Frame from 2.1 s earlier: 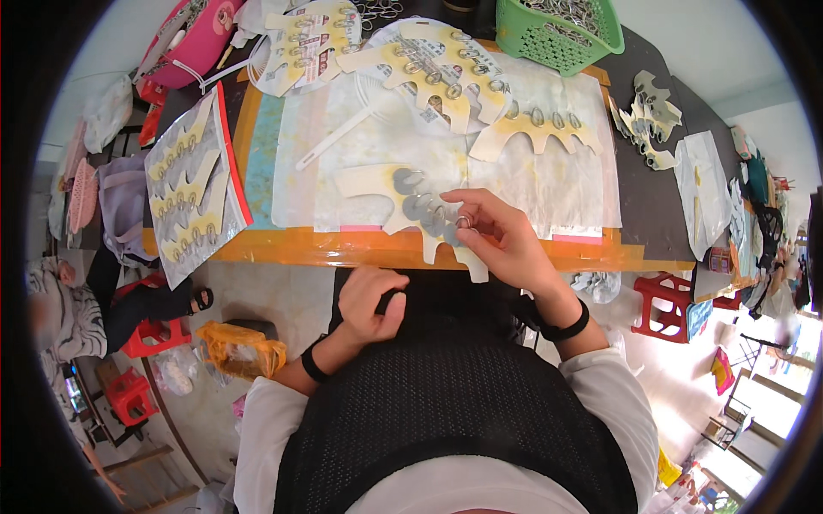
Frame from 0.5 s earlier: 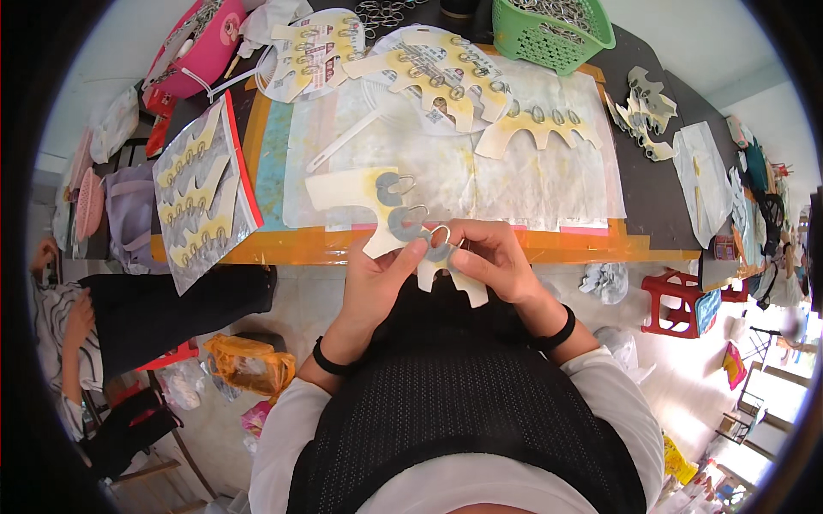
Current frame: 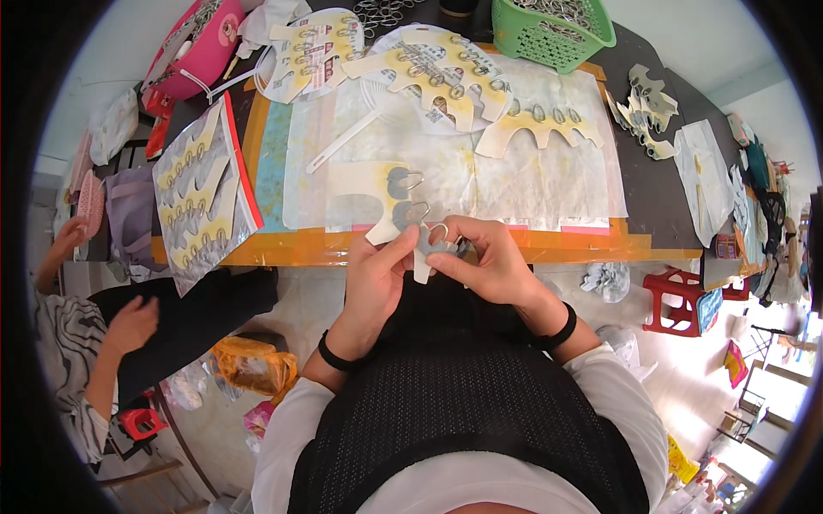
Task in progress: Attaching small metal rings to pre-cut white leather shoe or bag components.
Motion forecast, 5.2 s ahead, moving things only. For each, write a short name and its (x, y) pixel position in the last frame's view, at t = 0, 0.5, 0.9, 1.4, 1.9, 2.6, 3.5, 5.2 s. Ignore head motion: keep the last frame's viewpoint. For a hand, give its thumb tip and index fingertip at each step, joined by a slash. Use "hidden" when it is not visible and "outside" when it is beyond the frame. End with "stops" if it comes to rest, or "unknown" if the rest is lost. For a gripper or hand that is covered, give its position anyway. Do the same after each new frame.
white leather piece with rings and grey patches: (404, 224) (401, 228) (402, 232) (403, 236) (413, 241) (504, 213) (648, 150) (648, 150)
white leather piece with four rings: (536, 127) (536, 127) (536, 127) (536, 127) (536, 127) (536, 127) (536, 127) (499, 234)
left hand: (407, 229)/(418, 211) (412, 232)/(424, 221) (394, 236)/(414, 224) (438, 270)/(432, 228) (362, 259)/(403, 247) (462, 291)/(451, 273) (373, 204)/(370, 190) (449, 239)/(451, 229)
right hand: (428, 263)/(435, 253) (430, 256)/(431, 256) (444, 253)/(446, 267) (493, 240)/(462, 260) (437, 242)/(441, 249) (515, 203)/(503, 198) (588, 143)/(595, 120) (517, 216)/(500, 206)

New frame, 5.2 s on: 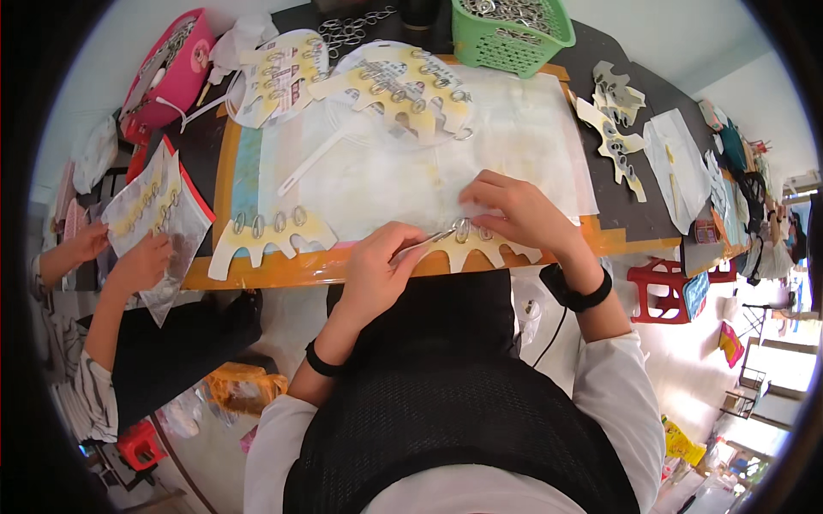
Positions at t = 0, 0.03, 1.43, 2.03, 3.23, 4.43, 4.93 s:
white leather piece with four rings: (465, 242) (464, 242) (431, 233) (422, 230) (419, 225) (419, 229) (426, 229)
left hand: (417, 251)/(418, 240) (418, 250)/(419, 240) (395, 250)/(376, 216) (405, 273)/(381, 232) (398, 253)/(399, 253) (389, 245)/(409, 223) (384, 256)/(380, 252)
right hand: (484, 222)/(466, 214) (481, 224)/(463, 215) (415, 237)/(412, 225) (413, 241)/(416, 241) (422, 248)/(413, 241) (422, 258)/(414, 232) (431, 262)/(407, 239)

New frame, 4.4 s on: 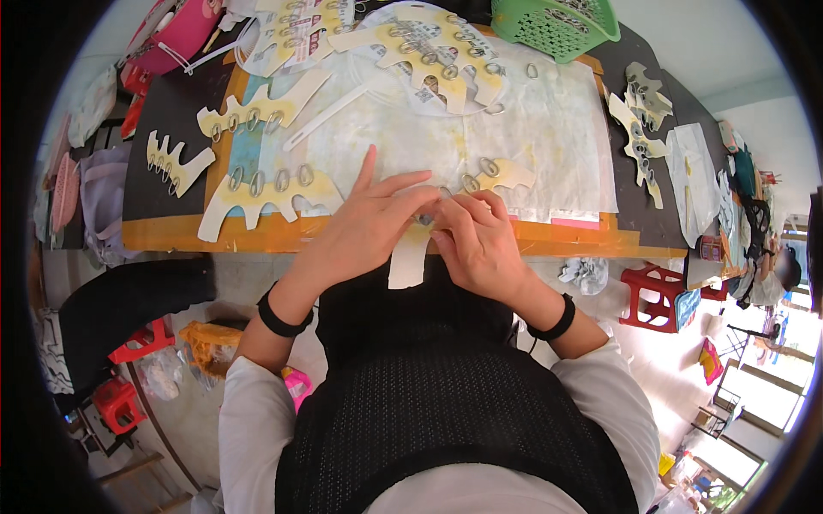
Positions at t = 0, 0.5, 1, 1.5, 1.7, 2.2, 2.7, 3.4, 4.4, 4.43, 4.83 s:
white leather piece with four rings: (447, 203) (452, 205) (449, 206) (447, 204) (449, 203) (450, 213) (451, 221) (441, 237) (430, 275) (429, 280) (444, 291)
left hand: (405, 215)/(430, 195) (397, 227)/(394, 222) (388, 227)/(402, 217) (402, 222)/(410, 215) (400, 225)/(408, 220) (392, 251)/(405, 233) (395, 252)/(412, 226) (410, 255)/(407, 219) (420, 254)/(408, 261) (415, 261)/(406, 268) (409, 260)/(413, 270)
right hand: (438, 234)/(435, 205) (446, 239)/(426, 211) (441, 245)/(428, 217) (434, 229)/(431, 212) (439, 226)/(435, 217) (429, 263)/(436, 242) (456, 220)/(459, 200) (432, 222)/(433, 180) (438, 276)/(450, 271) (438, 282)/(448, 277) (452, 292)/(450, 282)

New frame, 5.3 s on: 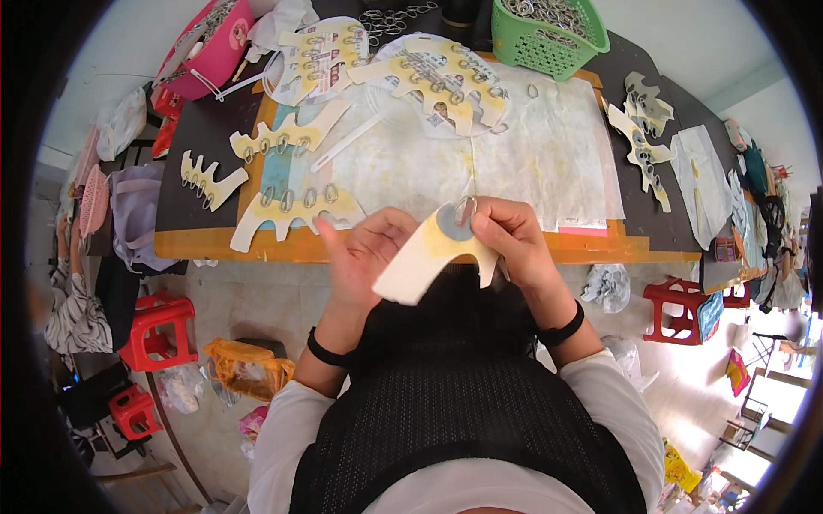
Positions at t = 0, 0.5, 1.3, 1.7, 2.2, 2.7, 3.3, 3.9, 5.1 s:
white leather piece with four rings: (457, 239) (434, 240) (426, 234) (429, 237) (439, 236) (449, 233) (453, 231) (455, 233) (459, 235)
left hand: (308, 215)/(408, 235) (446, 253)/(450, 229) (427, 242)/(414, 210) (430, 247)/(410, 210) (432, 266)/(415, 225) (447, 230)/(446, 190) (444, 235)/(447, 232) (444, 236)/(448, 232) (442, 240)/(452, 235)
right hand: (468, 219)/(464, 238) (440, 226)/(440, 209) (450, 233)/(452, 218) (450, 231)/(453, 227) (460, 227)/(463, 226) (460, 224)/(455, 220) (472, 234)/(459, 222) (478, 235)/(468, 219) (487, 254)/(475, 237)

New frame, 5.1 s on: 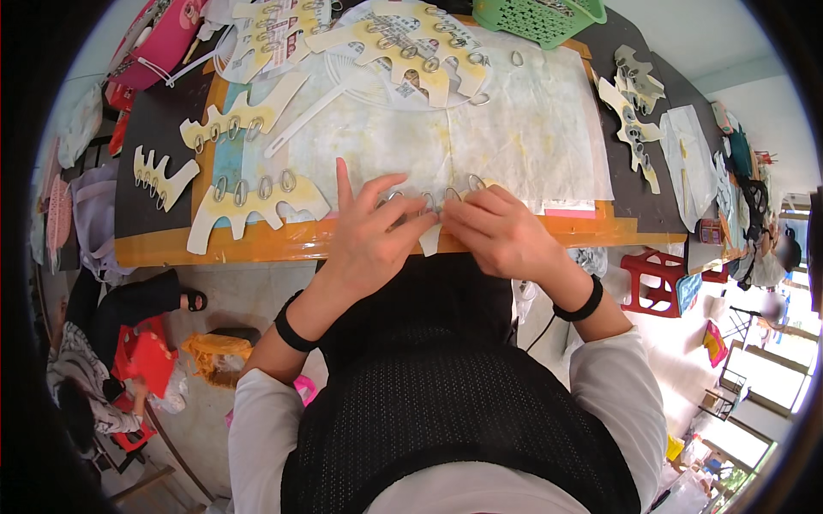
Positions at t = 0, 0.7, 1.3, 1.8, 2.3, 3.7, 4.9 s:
white leather piece with four rings: (433, 218) (434, 218) (429, 218) (429, 216) (433, 213) (411, 248) (426, 260)
left hand: (414, 225)/(426, 219) (411, 220)/(423, 213) (405, 226)/(406, 220) (395, 245)/(417, 226) (399, 256)/(422, 226) (426, 264)/(430, 258) (390, 243)/(395, 247)
right hand: (465, 239)/(451, 221) (448, 234)/(445, 206) (444, 236)/(435, 207) (446, 235)/(440, 224) (441, 254)/(447, 240) (419, 228)/(403, 182) (451, 241)/(435, 209)

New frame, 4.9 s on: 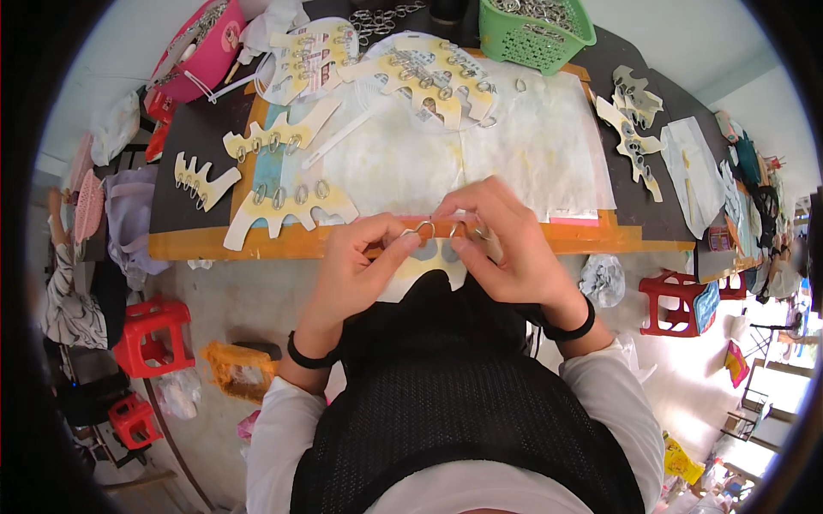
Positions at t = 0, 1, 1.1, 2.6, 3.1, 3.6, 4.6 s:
white leather piece with four rings: (440, 254) (430, 336) (430, 345) (422, 233) (431, 218) (413, 219) (414, 204)
left hand: (409, 242)/(414, 246) (411, 327)/(401, 333) (413, 335)/(402, 339) (267, 253)/(369, 217) (414, 230)/(416, 218) (345, 225)/(408, 194) (424, 226)/(397, 188)
right hand: (462, 237)/(446, 206) (456, 331)/(472, 333) (463, 338)/(478, 342) (438, 235)/(437, 242) (470, 206)/(454, 168) (454, 224)/(447, 193) (456, 221)/(453, 208)

